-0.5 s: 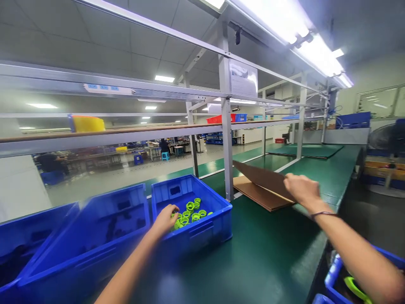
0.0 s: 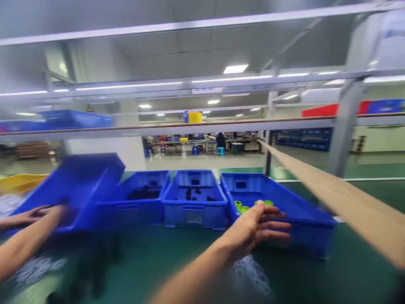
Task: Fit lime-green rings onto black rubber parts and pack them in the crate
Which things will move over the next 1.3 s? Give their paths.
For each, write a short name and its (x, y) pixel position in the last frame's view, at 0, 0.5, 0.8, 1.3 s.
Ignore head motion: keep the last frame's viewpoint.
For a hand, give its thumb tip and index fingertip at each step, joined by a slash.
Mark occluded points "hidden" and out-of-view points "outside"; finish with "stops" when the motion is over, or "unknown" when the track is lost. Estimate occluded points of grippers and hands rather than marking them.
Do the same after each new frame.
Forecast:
brown cardboard sheet: (312, 218) (184, 226) (182, 229) (182, 235)
left hand: (260, 199)/(280, 210) (167, 251)/(172, 241) (171, 266)/(177, 255) (117, 226)/(129, 224)

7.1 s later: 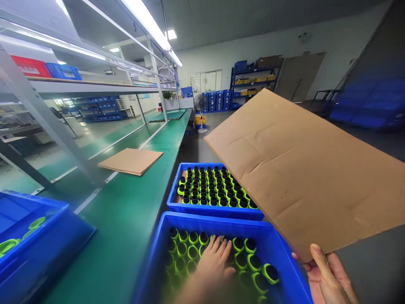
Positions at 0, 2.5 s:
brown cardboard sheet: (304, 167) (220, 289)
left hand: (238, 272)/(232, 242) outside/(193, 268)
right hand: (309, 245)/(310, 247) (262, 275)/(267, 270)

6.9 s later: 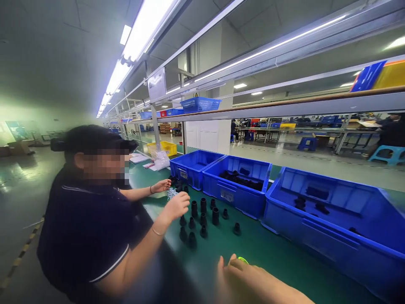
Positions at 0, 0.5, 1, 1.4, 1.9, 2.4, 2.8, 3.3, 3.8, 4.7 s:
bunch of lime-green rings: (242, 262) (237, 271) (220, 279) (195, 281) (180, 278) (207, 271) (216, 271) (212, 271) (208, 273) (219, 277)
lime-green ring: hidden hidden (246, 243) (201, 223) (194, 240) (209, 247) (225, 253) (248, 263) stops
black rubber part: hidden hidden (191, 235) (191, 235) (196, 237) (212, 244) (228, 251) (254, 263) stops
lime-green ring: hidden hidden hidden hidden hidden hidden hidden (230, 209) (214, 217) hidden
left hand: (222, 254)/(239, 258) (229, 258)/(246, 266) (217, 263)/(225, 267) (193, 196)/(187, 198) (190, 196)/(186, 198) (181, 184)/(182, 186) (177, 184)/(179, 183) (173, 181)/(174, 178) (172, 181)/(173, 180) (201, 218)/(202, 219)
right hand: (246, 302)/(225, 276) (243, 270)/(231, 252) (243, 230)/(241, 242) (203, 226)/(207, 229) (197, 246)/(196, 240) unknown

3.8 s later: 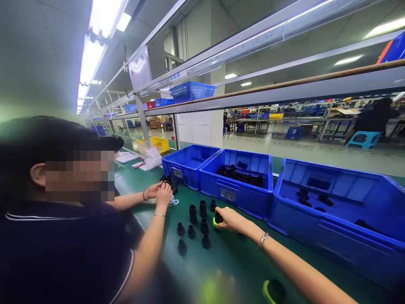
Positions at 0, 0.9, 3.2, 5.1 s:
bunch of lime-green rings: (214, 290) outside (221, 286) hidden
left hand: (164, 183)/(166, 182) (202, 227)/(204, 230) (206, 251)/(219, 253) unknown
right hand: (221, 227)/(219, 220) (235, 289)/(238, 293) (228, 274)/(230, 279) (226, 270)/(218, 259)

